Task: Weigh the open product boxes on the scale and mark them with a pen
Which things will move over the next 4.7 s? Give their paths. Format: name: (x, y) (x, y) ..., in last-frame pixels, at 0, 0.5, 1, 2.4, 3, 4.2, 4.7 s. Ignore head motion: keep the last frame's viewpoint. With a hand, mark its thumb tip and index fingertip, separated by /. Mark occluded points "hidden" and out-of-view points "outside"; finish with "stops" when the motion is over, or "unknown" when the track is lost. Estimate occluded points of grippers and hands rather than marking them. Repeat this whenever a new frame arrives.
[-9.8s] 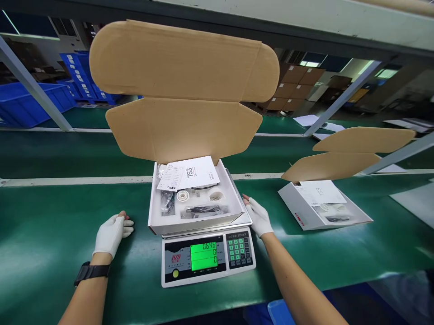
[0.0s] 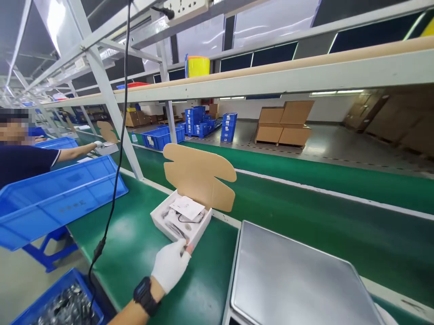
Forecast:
open white product box with brown lid: (186, 206) (171, 238) (281, 252) (293, 261) (276, 255) stops
white pen: hidden hidden hidden outside (264, 235) stops
left hand: (186, 238)/(184, 239) (146, 239)/(149, 238) (221, 234)/(218, 240) (207, 235)/(210, 240) (229, 191)/(236, 200) (234, 192)/(236, 207) (233, 191)/(234, 207)

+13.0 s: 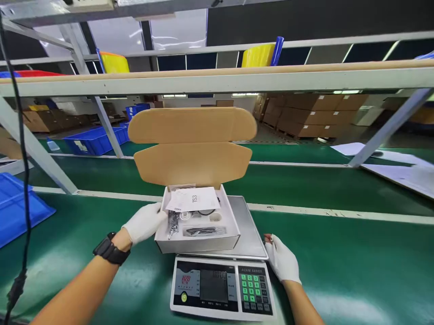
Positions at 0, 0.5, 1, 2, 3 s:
open white product box with brown lid: (195, 199) (214, 200) (214, 200) (218, 206) (218, 207)
white pen: hidden (291, 252) (303, 233) (195, 197) (196, 199)
left hand: (167, 210)/(169, 213) (149, 234)/(150, 238) (146, 231)/(148, 235) (171, 171)/(178, 181) (171, 171)/(176, 184)
right hand: (267, 239)/(262, 236) (270, 235)/(266, 237) (278, 215)/(276, 220) (181, 187)/(187, 191) (181, 187)/(188, 192)

